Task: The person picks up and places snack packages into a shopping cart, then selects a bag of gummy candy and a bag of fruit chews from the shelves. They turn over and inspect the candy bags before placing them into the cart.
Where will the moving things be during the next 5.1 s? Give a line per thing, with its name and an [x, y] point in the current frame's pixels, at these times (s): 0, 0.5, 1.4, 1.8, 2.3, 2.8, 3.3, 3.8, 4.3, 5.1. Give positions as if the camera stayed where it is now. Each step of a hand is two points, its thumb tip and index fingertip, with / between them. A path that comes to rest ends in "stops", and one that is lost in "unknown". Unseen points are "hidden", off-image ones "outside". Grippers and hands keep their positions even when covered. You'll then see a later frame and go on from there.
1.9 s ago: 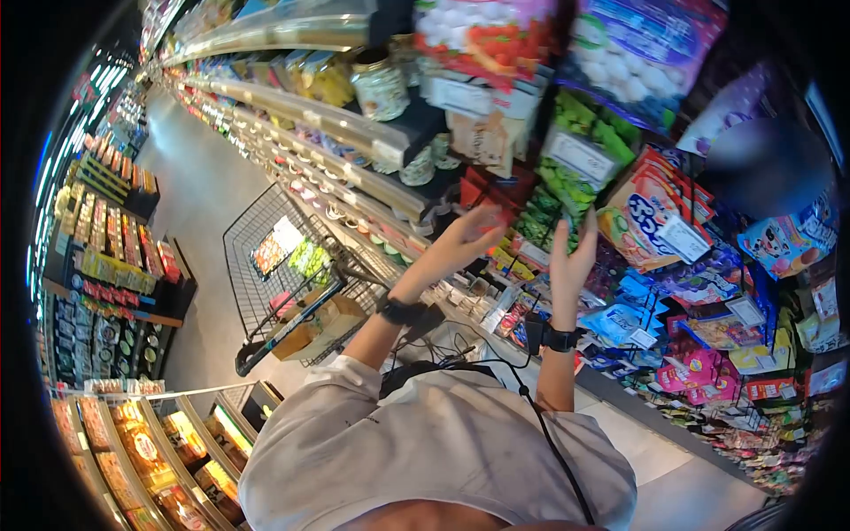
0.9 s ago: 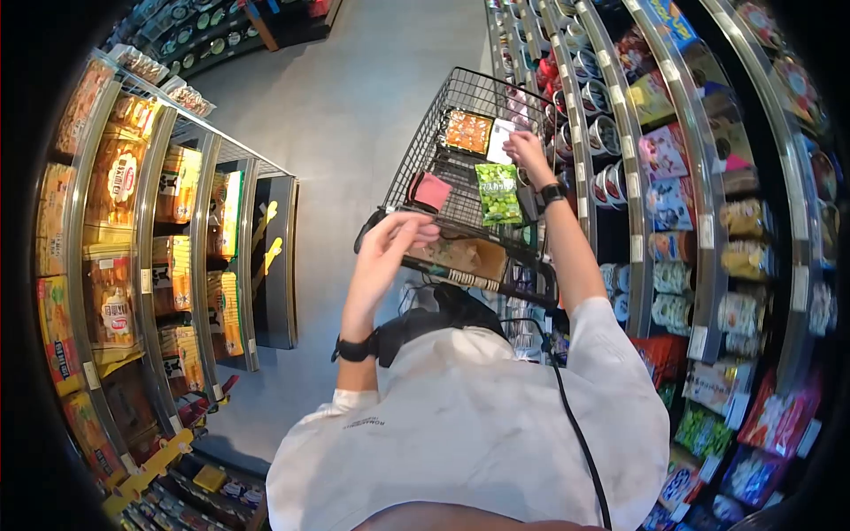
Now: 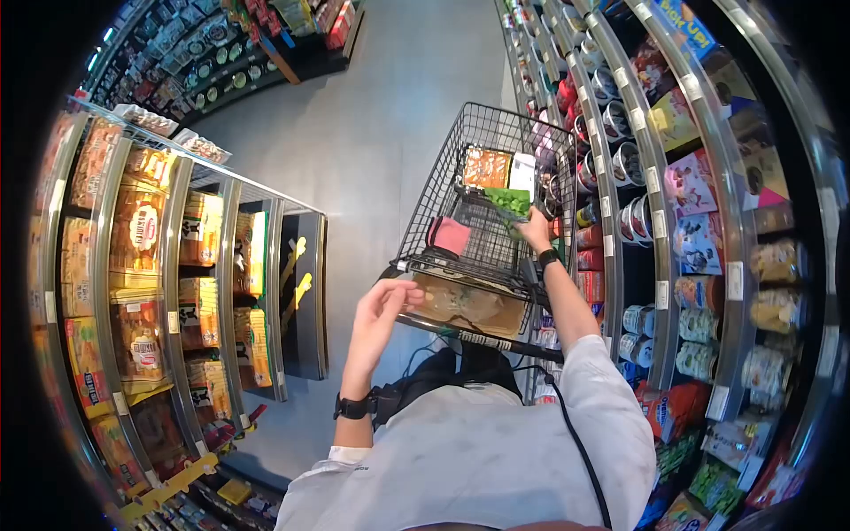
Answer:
green muscat gummy bag: [509, 203] [581, 318] [685, 528] [699, 519] [701, 515] [716, 495] stops
red-orange Puccho candy bag: [685, 530] [685, 530] [685, 530] [685, 530] [685, 530] [685, 530] [685, 530] [685, 530] [688, 527] [650, 528]
left hand: [402, 287]/[415, 286] [499, 331]/[501, 303] [703, 517]/[705, 509] [718, 505]/[722, 496] [718, 506]/[720, 498] [728, 500]/[730, 490] [703, 494]/[714, 479] [673, 492]/[687, 476] [661, 511]/[666, 502] outside/[628, 528]
right hand: [516, 222]/[527, 216] [581, 330]/[596, 309] outside/[692, 527] [698, 528]/[705, 523] [699, 524]/[707, 519] [706, 503]/[709, 496] [697, 512]/[699, 506] [689, 515]/[691, 514] outside outside

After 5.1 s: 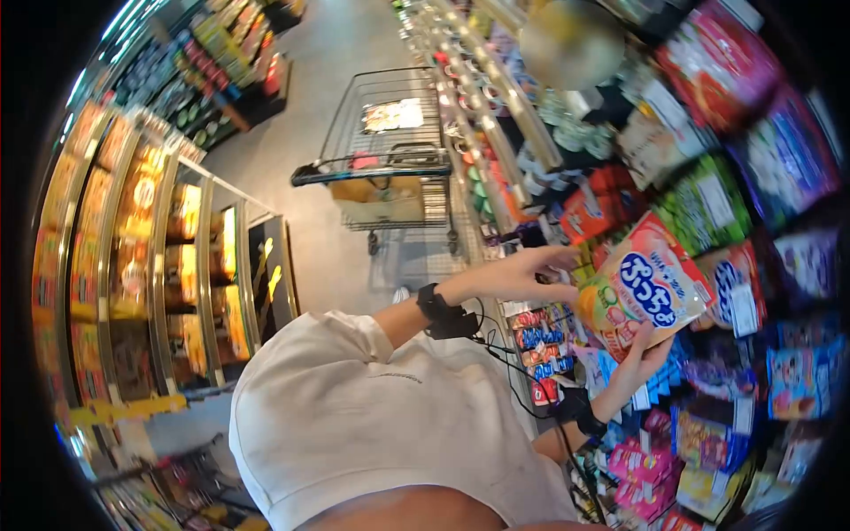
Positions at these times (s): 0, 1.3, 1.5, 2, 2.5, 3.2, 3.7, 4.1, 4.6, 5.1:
red-orange Puccho candy bag: [643, 288] [218, 192] [230, 184] [246, 160] [245, 153] [299, 138] [391, 113] [437, 95] [468, 81] [488, 83]
pink cloth with black trim: [364, 163] [364, 163] [364, 163] [359, 168] [366, 124] [298, 101] [404, 86] [485, 104] [454, 111] [466, 99]
left hand: [569, 296]/[577, 253] [224, 194]/[223, 198] [238, 189]/[239, 192] [254, 168]/[254, 173] [236, 157]/[245, 159] [289, 131]/[293, 114] [374, 105]/[388, 103] [416, 79]/[431, 79] [457, 67]/[465, 61] [459, 58]/[489, 80]
right hand: [646, 322]/[661, 309] [331, 86]/[333, 89] [353, 146]/[356, 143] [361, 167]/[363, 159] [364, 121]/[368, 115] [296, 122]/[294, 92] [390, 105]/[391, 75] [469, 113]/[474, 99] [444, 117]/[463, 89] [452, 116]/[462, 87]

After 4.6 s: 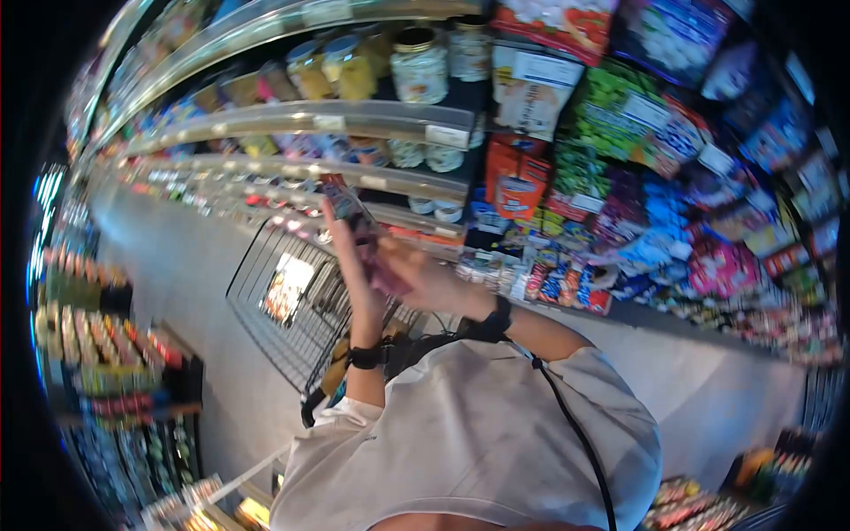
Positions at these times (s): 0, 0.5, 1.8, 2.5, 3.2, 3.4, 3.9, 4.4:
red-orange Puccho candy bag: [352, 226] [380, 210] [336, 255] [376, 223] [411, 220] [406, 219] [310, 261] [310, 293]
pink cloth with black trim: [385, 268] [353, 252] [358, 242] [424, 246] [468, 252] [461, 239] [323, 266] [291, 287]
left hand: [341, 232]/[328, 212] [330, 222]/[373, 207] [308, 277]/[305, 254] [328, 260]/[334, 239] [383, 251]/[373, 221] [378, 259]/[364, 226] [275, 324]/[261, 307] [239, 431]/[235, 417]
right hand: [385, 283]/[371, 244] [394, 277]/[368, 244] [365, 233]/[377, 235] [417, 256]/[413, 233] [461, 248]/[453, 236] [453, 238]/[448, 228] [342, 257]/[343, 250] [306, 283]/[308, 280]

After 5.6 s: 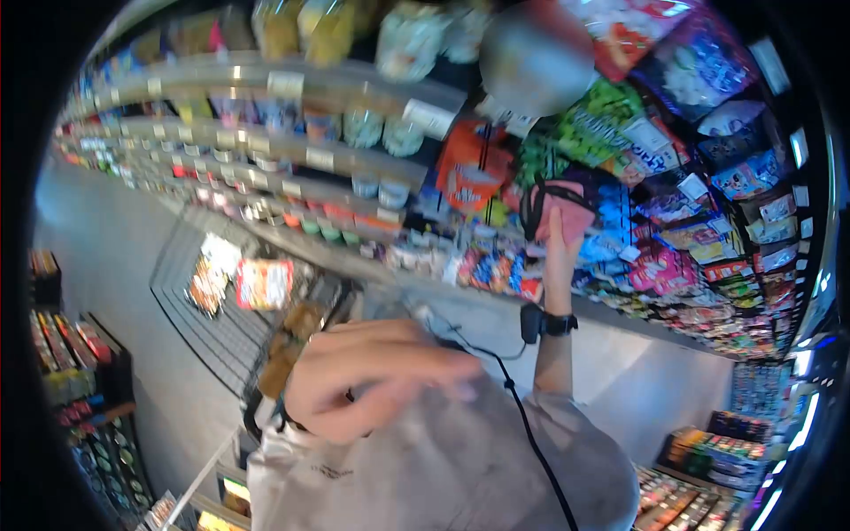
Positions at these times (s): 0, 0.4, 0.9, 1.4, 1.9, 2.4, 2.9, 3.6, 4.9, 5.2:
pink cloth with black trim: [558, 212] [650, 200] [655, 203] [644, 272] [499, 232] [446, 198] [362, 261] [577, 272] [600, 284] [613, 280]
red-orange Puccho candy bag: [647, 157] [647, 157] [654, 163] [618, 226] [485, 193] [426, 256] [323, 190] [485, 181] [510, 216] [517, 224]
left hand: [411, 381]/[451, 348] [430, 237]/[437, 221] [515, 203]/[523, 198] [571, 243]/[567, 214] [477, 257]/[462, 207] [425, 289]/[426, 247] [315, 242]/[302, 208] [481, 226]/[450, 180] [559, 259]/[547, 232] [578, 279]/[562, 256]
right hand: [556, 211]/[552, 211] [650, 199]/[652, 195] [655, 199]/[655, 196] [645, 266]/[647, 253] [493, 263]/[507, 215] [433, 242]/[420, 193] [365, 307]/[332, 266] [559, 287]/[559, 253] [588, 294]/[597, 256] [604, 286]/[608, 255]

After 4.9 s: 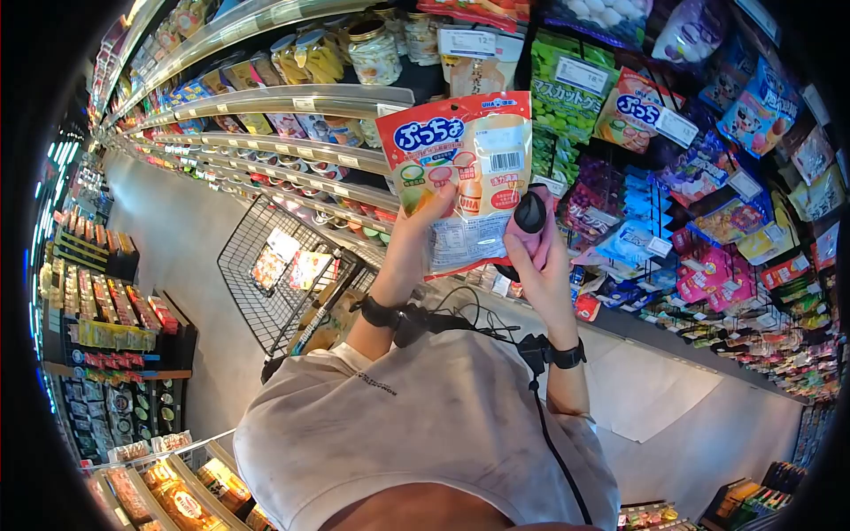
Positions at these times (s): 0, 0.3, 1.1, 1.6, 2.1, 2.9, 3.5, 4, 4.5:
pink cloth with black trim: [530, 228] [557, 230] [359, 208] [374, 189] [553, 181] [651, 156] [655, 147] [652, 143] [647, 144]
red-orange Puccho candy bag: [460, 181] [474, 191] [306, 223] [309, 270] stops
left hand: [446, 190]/[449, 174] [483, 215]/[481, 200] [269, 236]/[276, 232] [291, 221]/[306, 220] [283, 389]/[327, 429] [653, 439]/[678, 445] [575, 416]/[585, 437] [255, 443]/[285, 487] [220, 439]/[230, 431]
right hand: [508, 236]/[525, 199] [538, 232]/[550, 203] [349, 208]/[358, 188] [367, 185]/[380, 173] [545, 175]/[561, 166] [653, 138]/[653, 140] [665, 146]/[664, 153] [662, 140]/[662, 145] [656, 143]/[654, 142]

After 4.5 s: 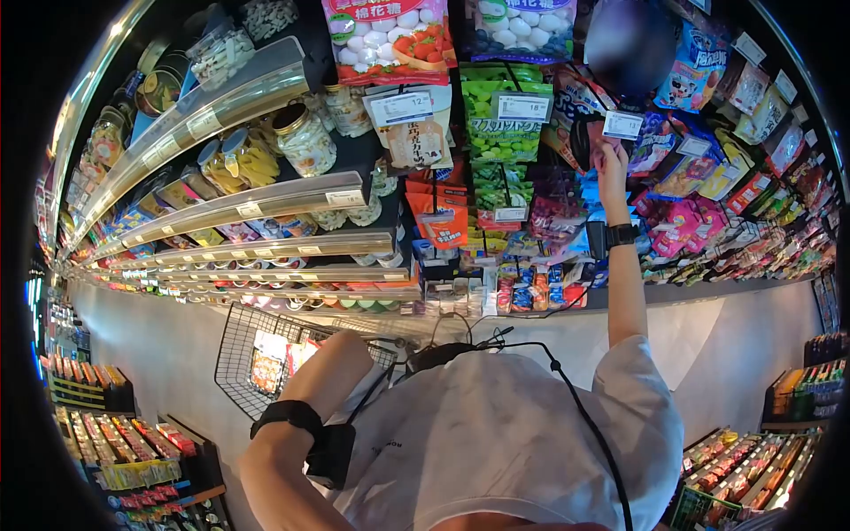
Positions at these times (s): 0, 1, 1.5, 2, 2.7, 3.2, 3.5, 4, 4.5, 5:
pink cloth with black trim: [594, 143] [628, 183] [540, 242] [398, 257] [348, 245] [482, 244] [503, 253] [487, 292] [330, 371] [268, 357]
red-orange Puccho candy bag: [578, 117] [589, 155] [486, 226] [372, 253] [363, 280] [393, 246] [420, 228] [406, 275] [309, 322] [258, 382]
right hand: [602, 140]/[599, 140] [633, 189]/[639, 183] [546, 246]/[550, 243] [401, 293]/[386, 249] [349, 292]/[336, 247] [455, 256]/[445, 234] [484, 283]/[475, 253] [487, 333]/[468, 292] [346, 395]/[297, 362] [260, 367]/[269, 364]

